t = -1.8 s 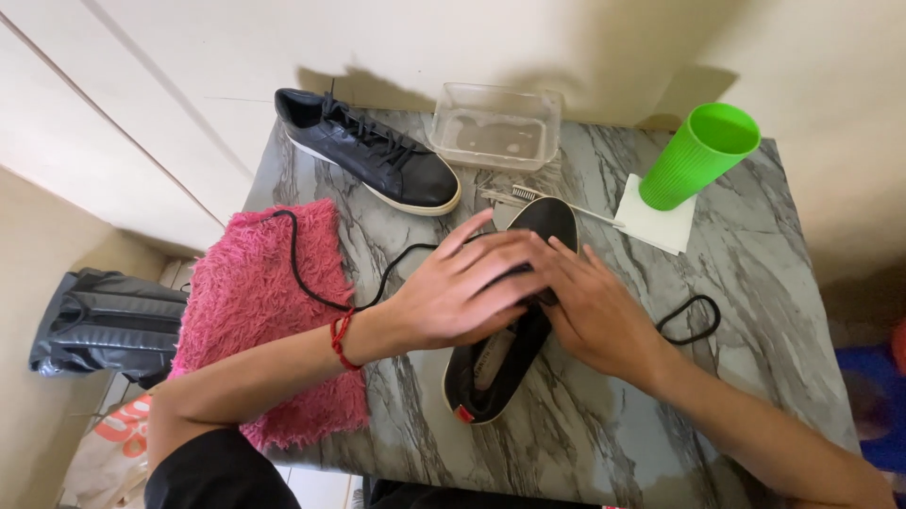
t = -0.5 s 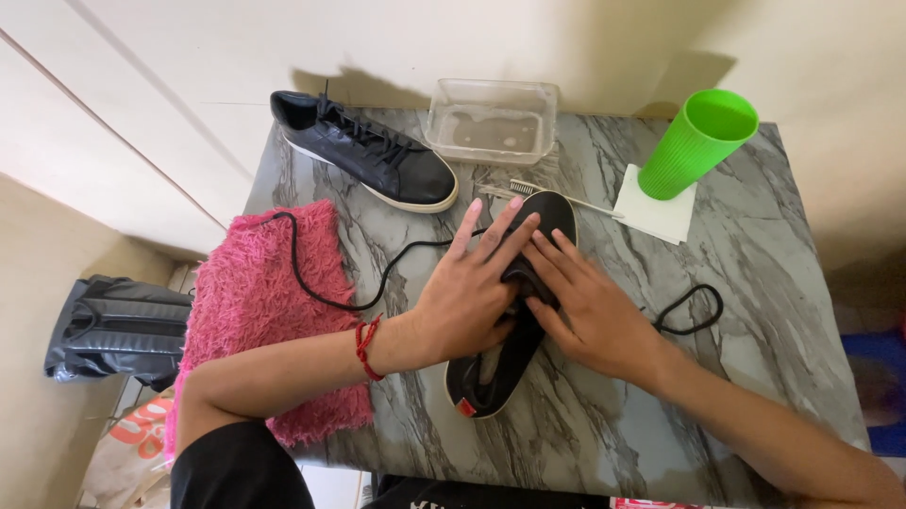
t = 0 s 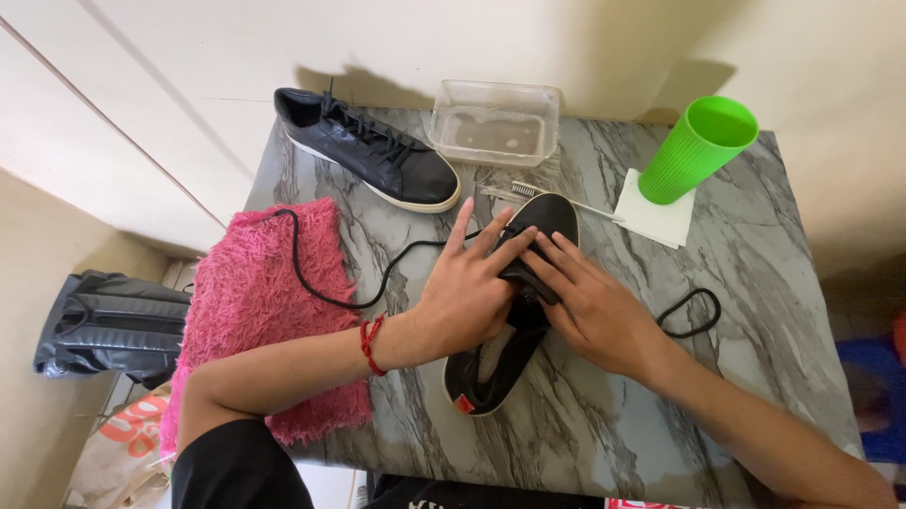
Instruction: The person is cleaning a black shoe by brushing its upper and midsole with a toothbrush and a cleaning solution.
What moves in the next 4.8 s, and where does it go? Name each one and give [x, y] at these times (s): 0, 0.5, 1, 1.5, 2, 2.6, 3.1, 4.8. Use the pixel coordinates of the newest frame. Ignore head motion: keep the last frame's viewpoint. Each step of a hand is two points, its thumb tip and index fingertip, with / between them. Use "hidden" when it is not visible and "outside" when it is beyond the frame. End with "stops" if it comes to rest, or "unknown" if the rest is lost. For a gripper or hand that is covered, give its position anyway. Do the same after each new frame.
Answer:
black shoelace: [388, 270] [388, 270] [388, 270] [388, 270] [388, 270] [388, 270] [377, 299] [577, 170]
left hand: [513, 291]/[523, 273] [516, 294]/[499, 285] [480, 293]/[514, 251] [492, 306]/[537, 233] [542, 256]/[546, 237] [515, 322]/[536, 236] [535, 258]/[533, 243] [611, 108]/[611, 107]
right hand: [545, 297]/[517, 250] [537, 314]/[542, 243] [560, 319]/[542, 236] [563, 317]/[553, 227] [559, 293]/[548, 284] [565, 295]/[545, 275] [547, 289]/[557, 238] [527, 296]/[529, 235]

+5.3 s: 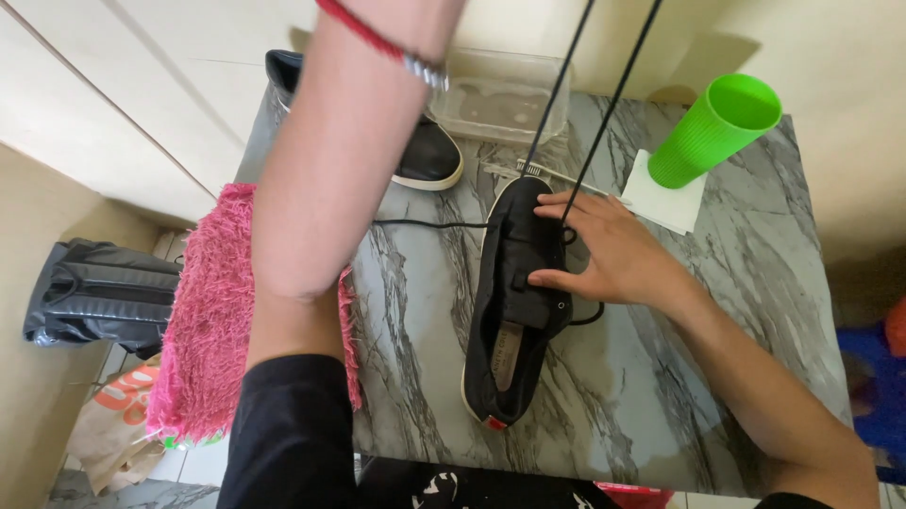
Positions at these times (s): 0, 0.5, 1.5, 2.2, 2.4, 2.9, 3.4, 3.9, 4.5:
black shoelace: hidden hidden [388, 203] [429, 234] [430, 234] [438, 207] [394, 206] [398, 214] [387, 211]
right hand: [530, 279]/[532, 215] [547, 214]/[552, 239] [561, 244]/[550, 208] [552, 247]/[535, 223] [551, 244]/[541, 231] [555, 249]/[548, 236] [555, 243]/[552, 239] [565, 246]/[564, 241] [551, 244]/[548, 237]

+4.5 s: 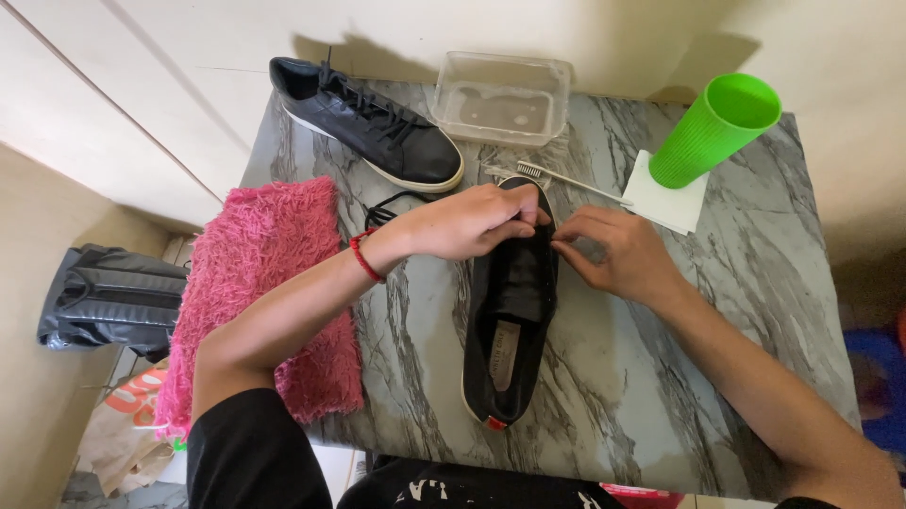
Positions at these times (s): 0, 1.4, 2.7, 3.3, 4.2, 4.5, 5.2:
black shoelace: [389, 209] [430, 223] [428, 230] [414, 277] [421, 241] [426, 241] [514, 197]
left hand: [535, 230]/[527, 225] [478, 162]/[469, 158] [374, 235]/[377, 245] [517, 244]/[500, 214] [487, 105]/[490, 125] [525, 162]/[526, 121] [501, 232]/[496, 239]
right hand: [554, 244]/[551, 238] [521, 235]/[515, 201] [510, 236]/[518, 232] [507, 206]/[506, 202] [487, 247]/[502, 217] [485, 222]/[489, 215] [547, 145]/[543, 150]

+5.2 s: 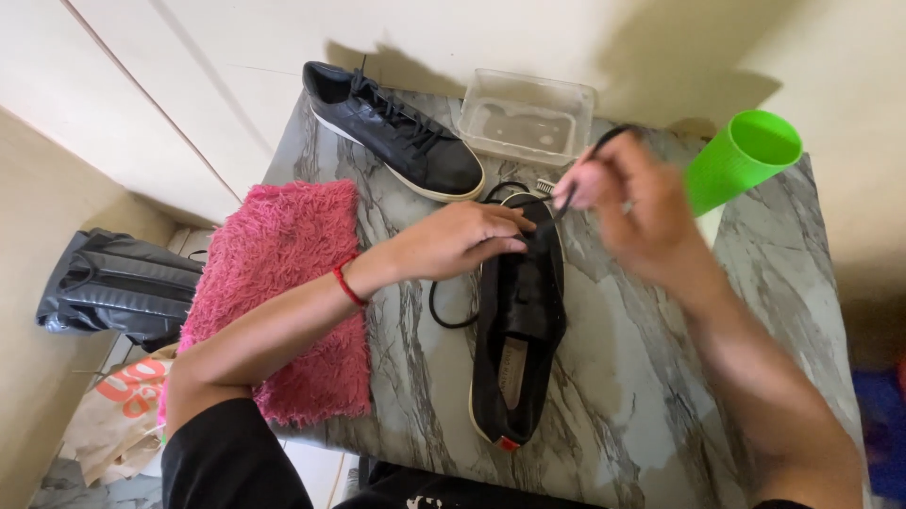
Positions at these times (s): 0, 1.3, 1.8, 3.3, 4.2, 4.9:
black sneaker with red heel tab: [518, 320] [508, 325] [496, 330] [506, 337] [514, 329] [510, 341]
black shoelace: [545, 215] [487, 219] [485, 219] [399, 249] stops
white toothbrush: [546, 187] [546, 187] [546, 187] [546, 187] [570, 184] [548, 214]
left hand: [526, 248]/[519, 255] [490, 258]/[479, 256] [493, 247]/[477, 259] [408, 187]/[442, 208] [528, 335]/[510, 336] [510, 346]/[530, 290]
right hand: [583, 168]/[576, 172] [498, 251]/[502, 241] [495, 260]/[509, 262] [435, 256]/[420, 252] [577, 222]/[580, 208] [545, 251]/[559, 224]

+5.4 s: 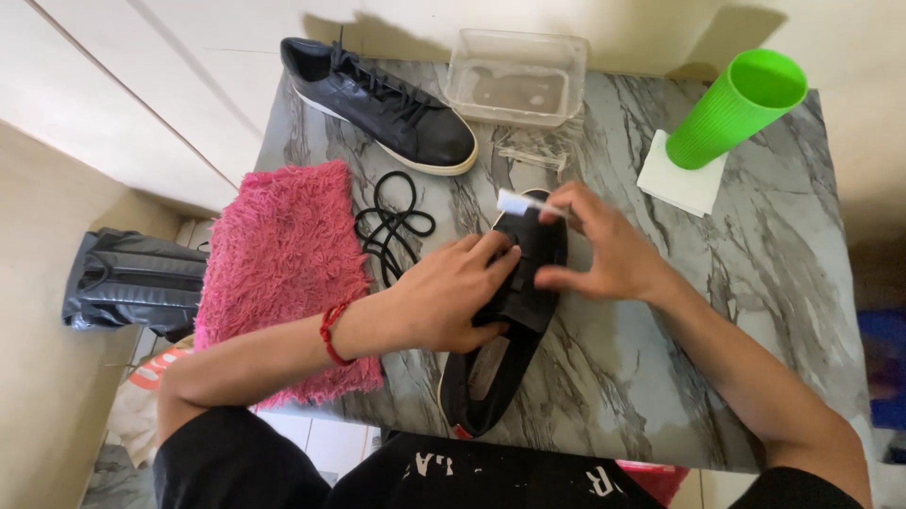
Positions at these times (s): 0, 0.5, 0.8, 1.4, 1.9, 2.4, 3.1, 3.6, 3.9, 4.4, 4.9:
black sneaker with red heel tab: [507, 308] [506, 310] [506, 311] [505, 317] [504, 321] [508, 320] [500, 323] [508, 327] [505, 324] stops
white toothbrush: [541, 208] [531, 149] [569, 101] [552, 101] [552, 101] [552, 101] [552, 101] [552, 101] [552, 101] [549, 95] [537, 70]
left hand: [496, 331]/[515, 253] [478, 323]/[512, 250] [496, 287]/[517, 253] [498, 234]/[529, 237] [514, 280]/[514, 247] [506, 299]/[518, 273] [488, 271]/[496, 255] [509, 362]/[512, 311] [489, 342]/[528, 327] [476, 340]/[520, 287] [492, 301]/[520, 297]
right hand: [531, 279]/[541, 215] [547, 194]/[542, 159] [595, 136]/[585, 105] [589, 142]/[588, 114] [534, 249]/[558, 258] [544, 228]/[571, 255] [509, 353]/[499, 288] [563, 322]/[546, 315] [581, 195]/[567, 183] [568, 101]/[559, 97] [574, 101]/[548, 85]

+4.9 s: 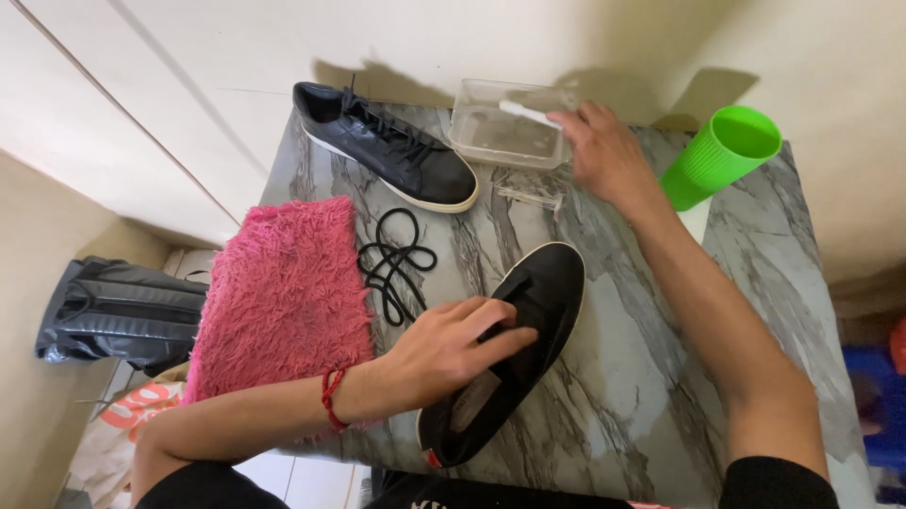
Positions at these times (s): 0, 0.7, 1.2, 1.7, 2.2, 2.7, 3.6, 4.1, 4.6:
black sneaker with red heel tab: [510, 353] [516, 351] [513, 348] [511, 347] [510, 348] [492, 343] [490, 343] [486, 337] [486, 335]
white toothbrush: [541, 117] [559, 125] [561, 126] [564, 128] [566, 131] [561, 136] [557, 140] [570, 123] [565, 136]
left hand: [501, 335]/[529, 332] [508, 384]/[525, 367] [530, 338]/[548, 282] [495, 350]/[530, 272] [487, 318]/[514, 296] [480, 318]/[522, 298] [484, 296]/[467, 301] [473, 307]/[459, 329] [451, 313]/[464, 308]
right hand: [574, 146]/[550, 131] [596, 150]/[572, 124] [601, 152]/[573, 131] [596, 152]/[578, 133] [599, 151]/[577, 133] [595, 152]/[576, 138] [591, 158]/[576, 138] [602, 146]/[592, 121] [601, 156]/[587, 134]

